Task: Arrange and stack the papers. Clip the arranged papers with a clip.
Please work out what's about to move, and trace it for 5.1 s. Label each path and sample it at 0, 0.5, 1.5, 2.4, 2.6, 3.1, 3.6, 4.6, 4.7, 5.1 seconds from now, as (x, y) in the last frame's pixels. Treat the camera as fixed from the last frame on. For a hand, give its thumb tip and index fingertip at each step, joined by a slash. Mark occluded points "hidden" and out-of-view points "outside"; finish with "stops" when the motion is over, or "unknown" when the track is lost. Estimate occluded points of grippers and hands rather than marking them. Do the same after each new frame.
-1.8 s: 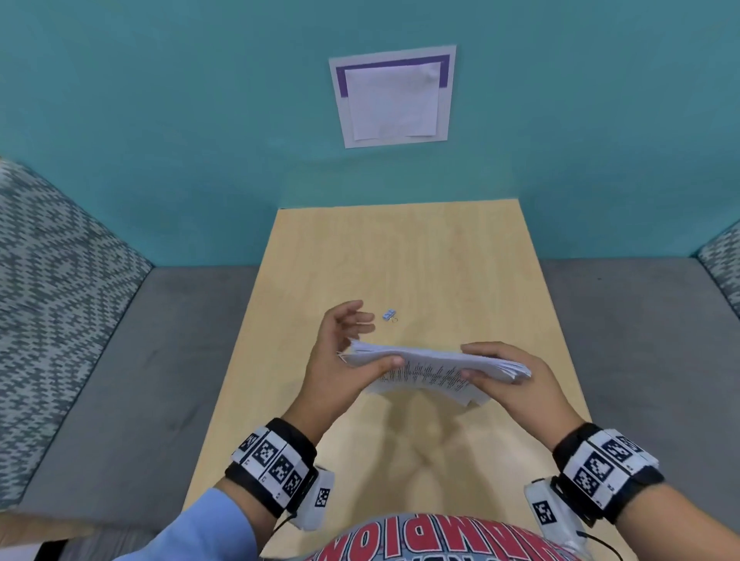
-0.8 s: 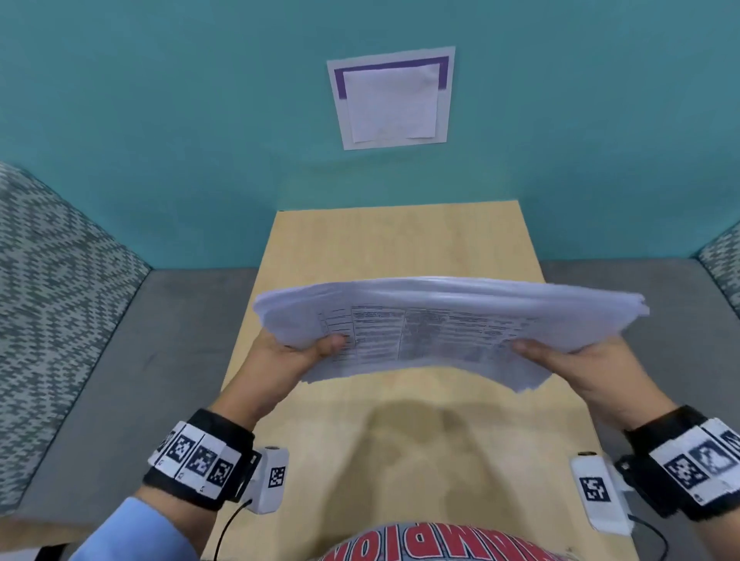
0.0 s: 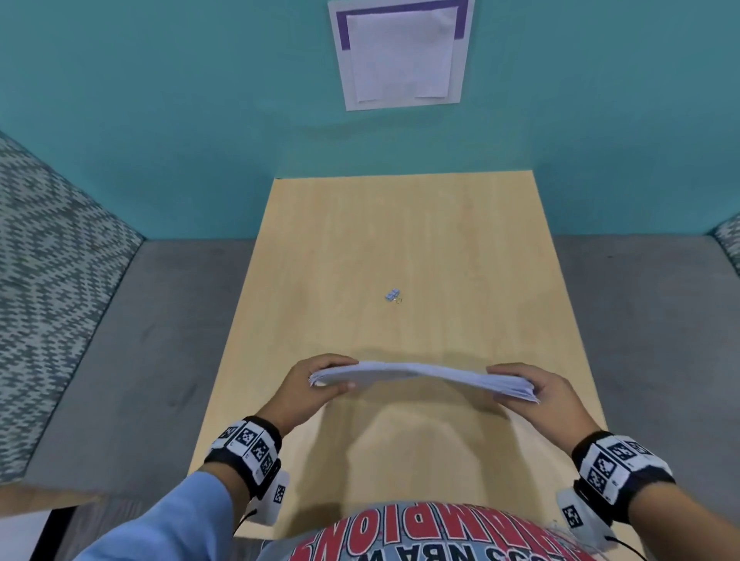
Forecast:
stack of printed papers: (423, 372) (429, 374) (422, 361) (408, 359) (408, 358) (401, 354) (393, 342) (274, 318) (283, 318) (299, 329)
small light blue binder clip: (393, 296) (393, 296) (393, 296) (393, 296) (393, 296) (393, 296) (393, 296) (414, 321) (416, 324) (425, 335)
left hand: (350, 383)/(354, 367) (352, 367)/(357, 372) (389, 361)/(392, 341) (375, 328)/(385, 314) (378, 322)/(384, 316) (325, 315)/(333, 312) (321, 313)/(322, 303) (218, 299)/(223, 297) (226, 294)/(229, 292) (246, 299)/(252, 300)
right hand: (495, 399)/(491, 376) (508, 381)/(510, 356) (449, 356)/(447, 339) (442, 341)/(434, 324) (444, 332)/(434, 327) (438, 321)/(429, 319) (435, 300)/(425, 298) (411, 319)/(404, 310) (415, 329)/(413, 326) (419, 346)/(433, 354)

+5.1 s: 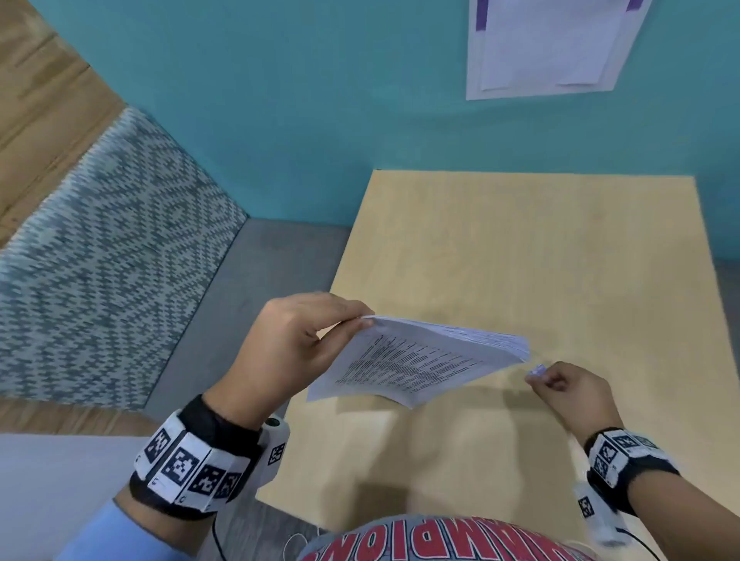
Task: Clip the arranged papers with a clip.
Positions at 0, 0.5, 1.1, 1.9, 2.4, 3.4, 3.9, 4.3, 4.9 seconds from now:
stack of printed papers: (414, 359) (461, 419) (494, 469) (511, 501) (502, 512) (499, 480) (516, 491) (520, 496) (535, 527)
small light blue binder clip: (538, 371) (656, 446) (675, 464) (511, 416) (475, 412) (491, 412) (555, 420) (541, 427) (541, 439)
left hand: (363, 318)/(367, 319) (418, 359)/(424, 358) (462, 398)/(469, 398) (493, 424)/(504, 427) (457, 413)/(494, 409) (473, 403)/(502, 416) (504, 418)/(518, 421) (508, 424)/(505, 428) (509, 432)/(519, 433)
right hand: (525, 380)/(542, 392) (648, 462)/(667, 451) (686, 497)/(679, 465) (513, 468)/(527, 420) (481, 467)/(482, 400) (518, 466)/(511, 405) (569, 453)/(592, 441) (558, 449)/(641, 478) (539, 480)/(579, 444)

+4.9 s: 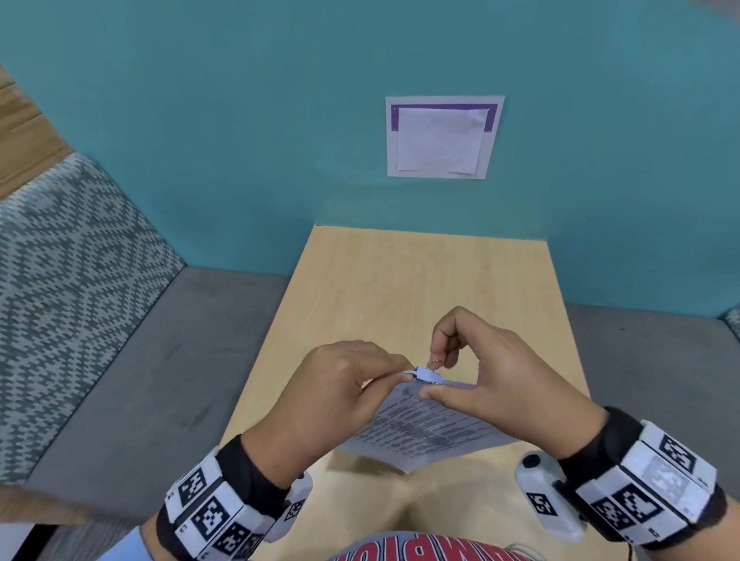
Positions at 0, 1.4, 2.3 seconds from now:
small light blue binder clip: (427, 375) (424, 351) (394, 342)
left hand: (406, 368)/(413, 372) (393, 350)/(402, 350) (376, 417)/(387, 407)
right hand: (423, 393)/(442, 361) (469, 397)/(477, 359) (481, 446)/(472, 434)

